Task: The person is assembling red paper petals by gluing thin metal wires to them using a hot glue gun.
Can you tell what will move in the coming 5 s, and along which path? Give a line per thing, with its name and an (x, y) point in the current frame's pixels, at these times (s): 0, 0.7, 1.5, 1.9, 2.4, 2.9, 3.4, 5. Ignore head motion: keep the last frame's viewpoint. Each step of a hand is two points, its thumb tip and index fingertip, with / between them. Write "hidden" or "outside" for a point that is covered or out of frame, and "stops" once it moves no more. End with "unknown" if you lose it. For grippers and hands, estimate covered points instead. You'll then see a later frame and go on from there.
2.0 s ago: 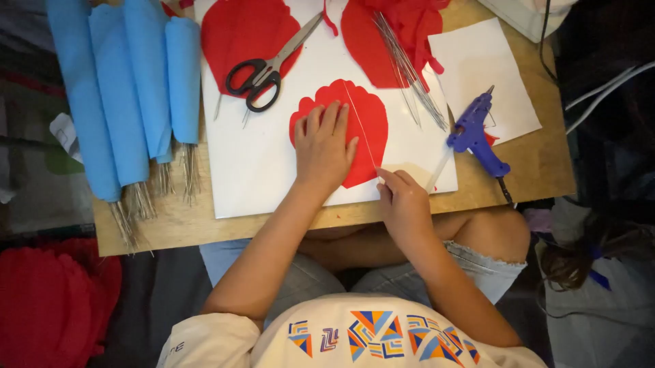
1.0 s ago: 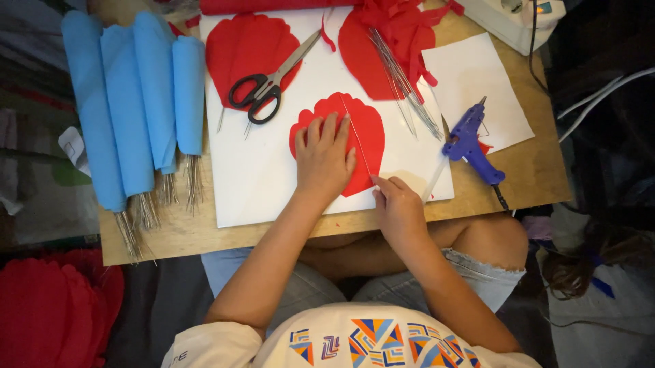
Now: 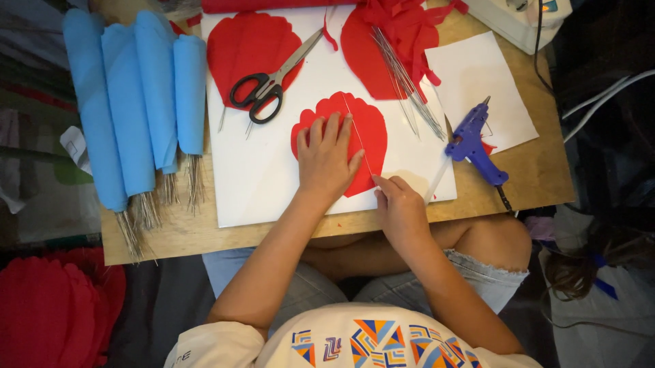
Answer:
left hand: (360, 149)/(350, 118) (365, 152)/(349, 118) (364, 151)/(350, 119) (364, 151)/(350, 119) (367, 156)/(350, 119) (370, 164)/(349, 120) (372, 174)/(349, 119) (370, 174)/(346, 114)
right hand: (379, 192)/(374, 178) (381, 195)/(381, 190) (383, 192)/(380, 190) (381, 192)/(379, 189) (381, 193)/(379, 189) (384, 197)/(380, 192) (385, 197)/(383, 198) (476, 174)/(494, 135)

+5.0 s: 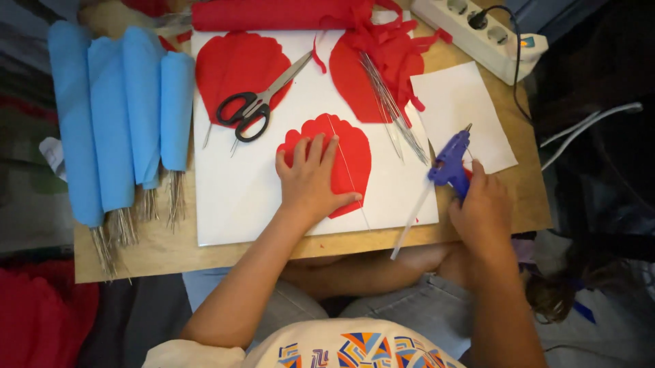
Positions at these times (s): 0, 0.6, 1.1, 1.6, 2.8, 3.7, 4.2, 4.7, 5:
blue hot glue gun: (451, 166) (510, 138) (596, 51) (634, 91) (369, 119) (362, 137) (359, 135) (362, 130) (363, 128)
right hand: (459, 199)/(477, 162) (479, 154)/(485, 146) (563, 72)/(569, 94) (572, 128)/(578, 107) (360, 139)/(364, 140) (364, 150)/(369, 139) (360, 149)/(366, 136) stops

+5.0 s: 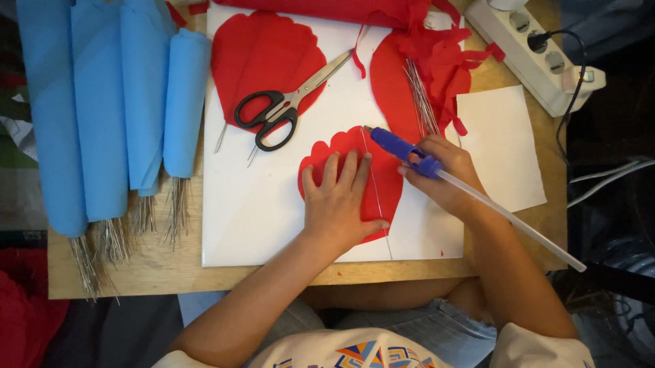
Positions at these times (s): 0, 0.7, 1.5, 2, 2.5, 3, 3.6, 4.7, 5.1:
blue hot glue gun: (408, 154) (406, 154) (430, 166) (507, 198) (503, 228) stops
right hand: (403, 173)/(413, 160) (403, 172)/(413, 158) (446, 175)/(448, 154) (502, 221)/(517, 202) (493, 138)/(493, 138) (469, 60)/(475, 84) outside/(550, 8) (369, 75)/(362, 62) (378, 50)/(376, 52)

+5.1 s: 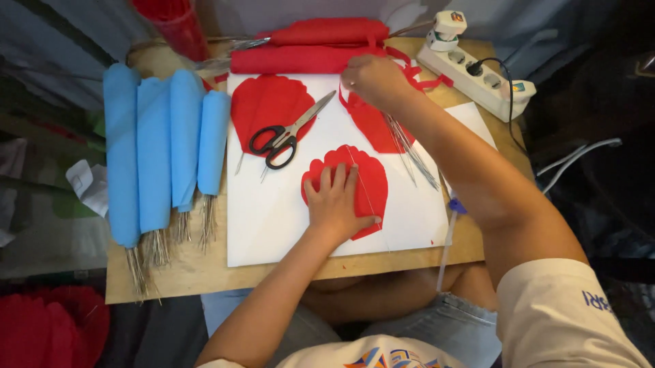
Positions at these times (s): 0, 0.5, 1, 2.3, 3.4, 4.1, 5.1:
narrow red paper strip: (343, 95) (339, 86) (524, 58) (402, 280) hidden (405, 219) (394, 218)
right hand: (352, 85)/(351, 87) (347, 97)/(342, 94) (556, 74)/(594, 66) (439, 235)/(440, 237) (358, 270)/(362, 273) (402, 181)/(400, 177) (407, 258)/(409, 256)

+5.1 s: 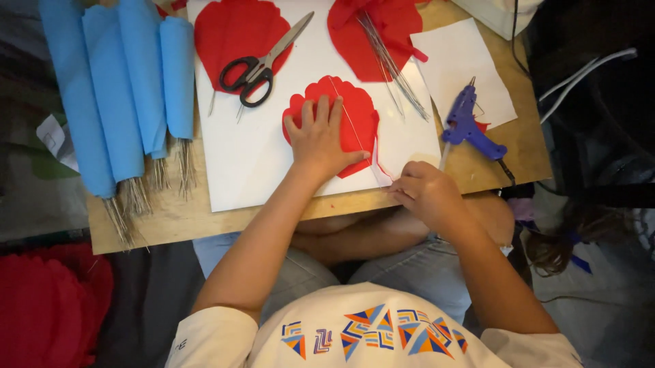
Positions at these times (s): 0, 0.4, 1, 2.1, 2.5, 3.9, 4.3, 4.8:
narrow red paper strip: (377, 151) (405, 168) (424, 91) (384, 164) (350, 132) (355, 114) (352, 111) (355, 116)
right hand: (391, 194)/(394, 191) (422, 176)/(422, 179) (427, 120)/(434, 115) (384, 137)/(384, 136) (347, 92)/(342, 92) (331, 76)/(337, 72) (336, 66)/(334, 66) (340, 81)/(330, 71)

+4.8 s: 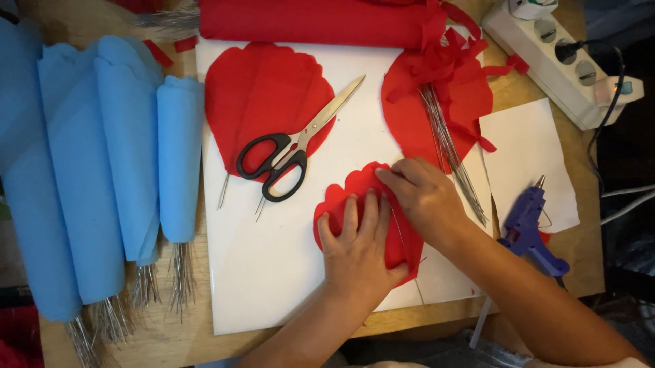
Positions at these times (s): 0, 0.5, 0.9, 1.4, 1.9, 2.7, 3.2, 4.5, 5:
narrow red paper strip: (403, 223) (401, 221) (401, 219) (403, 221) (418, 237) (410, 230) (403, 216) stops
right hand: (390, 177)/(382, 169) (389, 180)/(384, 168) (410, 182)/(405, 182) (425, 263)/(424, 258) (463, 311)/(454, 307) (397, 188)/(386, 174) (413, 171)/(389, 163) (392, 161)/(393, 159) (425, 139)/(411, 124)

